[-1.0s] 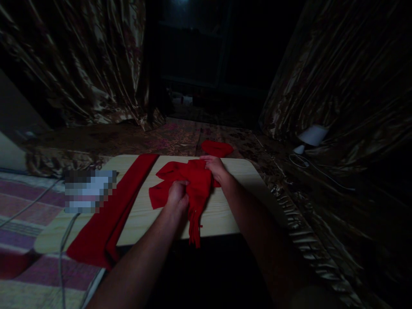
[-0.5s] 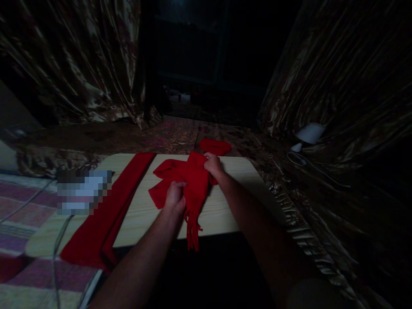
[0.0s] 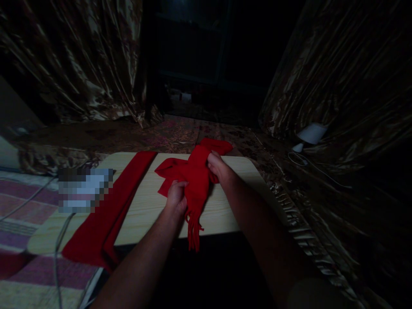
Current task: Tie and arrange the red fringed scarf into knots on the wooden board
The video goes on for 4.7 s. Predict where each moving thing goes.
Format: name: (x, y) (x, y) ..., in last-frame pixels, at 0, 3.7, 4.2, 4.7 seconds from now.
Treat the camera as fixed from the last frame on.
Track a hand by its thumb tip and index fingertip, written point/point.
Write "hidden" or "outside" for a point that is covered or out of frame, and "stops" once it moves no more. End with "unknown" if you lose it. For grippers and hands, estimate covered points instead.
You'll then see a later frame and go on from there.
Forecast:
red fringed scarf: (196, 179) (194, 196) (196, 203) (196, 199)
right hand: (198, 150)/(198, 149) (206, 185)/(208, 191) (195, 227)/(179, 238) (197, 246)/(185, 228)

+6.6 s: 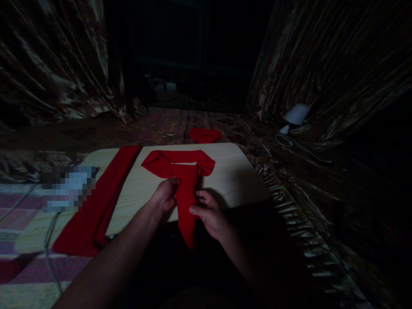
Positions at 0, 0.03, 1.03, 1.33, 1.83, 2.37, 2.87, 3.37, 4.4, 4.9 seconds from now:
red fringed scarf: (186, 184) (187, 184) (191, 192) (192, 190) (193, 184) (195, 180) (195, 179) (195, 183) (194, 177) (193, 175)
left hand: (183, 183)/(187, 174) (183, 183)/(187, 175) (194, 184)/(199, 172) (192, 183)/(199, 172) (188, 179)/(195, 171) (189, 185)/(193, 170) (196, 191)/(193, 170) (190, 185)/(190, 175) (187, 177)/(189, 168) (185, 177)/(187, 170)
right hand: (189, 211)/(194, 198) (191, 211)/(193, 198) (214, 233)/(209, 222) (224, 233)/(215, 212) (237, 181)/(232, 175) (241, 162)/(234, 163) (242, 182)/(234, 176) (214, 165)/(210, 163) (212, 162)/(207, 164) (219, 153)/(215, 151)

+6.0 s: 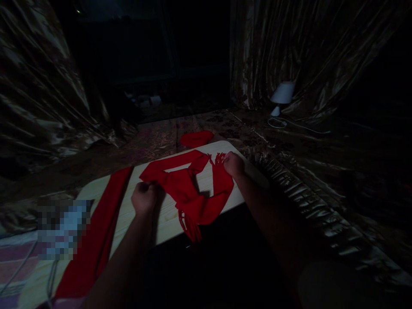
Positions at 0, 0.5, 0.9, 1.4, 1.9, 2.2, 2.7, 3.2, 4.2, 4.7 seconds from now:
left hand: (153, 185)/(150, 185) (159, 184)/(159, 178) (168, 184)/(170, 180) (168, 182)/(166, 176) (168, 180)/(164, 175) (163, 182)/(164, 181) (171, 184)/(173, 176) (169, 182)/(170, 180) (155, 184)/(156, 178) (157, 184)/(158, 180)
right hand: (228, 159)/(226, 158) (225, 161)/(225, 159) (225, 161)/(225, 159) (225, 160)/(226, 159) (226, 159)/(226, 160) (226, 159)/(226, 160) (204, 160)/(202, 153) (191, 170)/(195, 166) (215, 157)/(212, 157) (239, 161)/(237, 161)

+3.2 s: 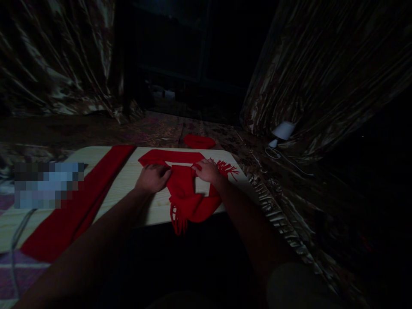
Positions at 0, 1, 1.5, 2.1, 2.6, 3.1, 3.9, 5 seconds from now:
left hand: (171, 171)/(170, 169) (157, 168)/(158, 163) (158, 169)/(159, 167) (158, 169)/(157, 169) (159, 170)/(159, 169) (159, 170)/(158, 169) (159, 170)/(159, 169) (159, 175)/(157, 169)
right hand: (193, 167)/(196, 165) (218, 162)/(215, 162) (237, 173)/(235, 173) (236, 173)/(237, 166) (220, 168)/(214, 166) (224, 162)/(221, 156) (227, 177)/(226, 176) (234, 173)/(232, 171)

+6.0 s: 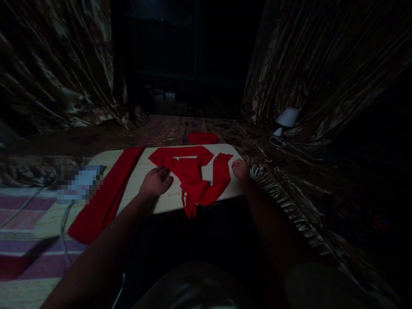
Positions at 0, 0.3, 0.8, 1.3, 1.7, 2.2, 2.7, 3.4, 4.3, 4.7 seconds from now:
right hand: (234, 166)/(232, 165) (234, 167)/(232, 166) (234, 167)/(232, 166) (234, 166)/(232, 165) (231, 162)/(229, 163) (198, 191)/(204, 189) (214, 147)/(215, 146) (193, 169)/(188, 172) (185, 169)/(183, 170) (205, 153)/(204, 153)

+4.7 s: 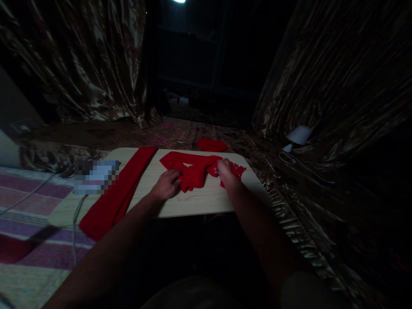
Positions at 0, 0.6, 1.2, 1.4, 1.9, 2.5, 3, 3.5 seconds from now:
red fringed scarf: (196, 173) (201, 177) (199, 175) (203, 168) (203, 166) (204, 166) (205, 164) (208, 158)
left hand: (181, 180)/(183, 175) (183, 180)/(184, 178) (180, 177)/(180, 177) (170, 170)/(168, 172) (170, 172)/(166, 173) (173, 176)/(173, 169) (144, 165)/(147, 159) (156, 167)/(156, 157)
right hand: (217, 162)/(216, 162) (221, 166)/(226, 173) (229, 181)/(225, 178) (225, 177)/(222, 176) (205, 179)/(196, 170) (205, 178)/(197, 173) (205, 175)/(200, 174) (235, 149)/(231, 143)

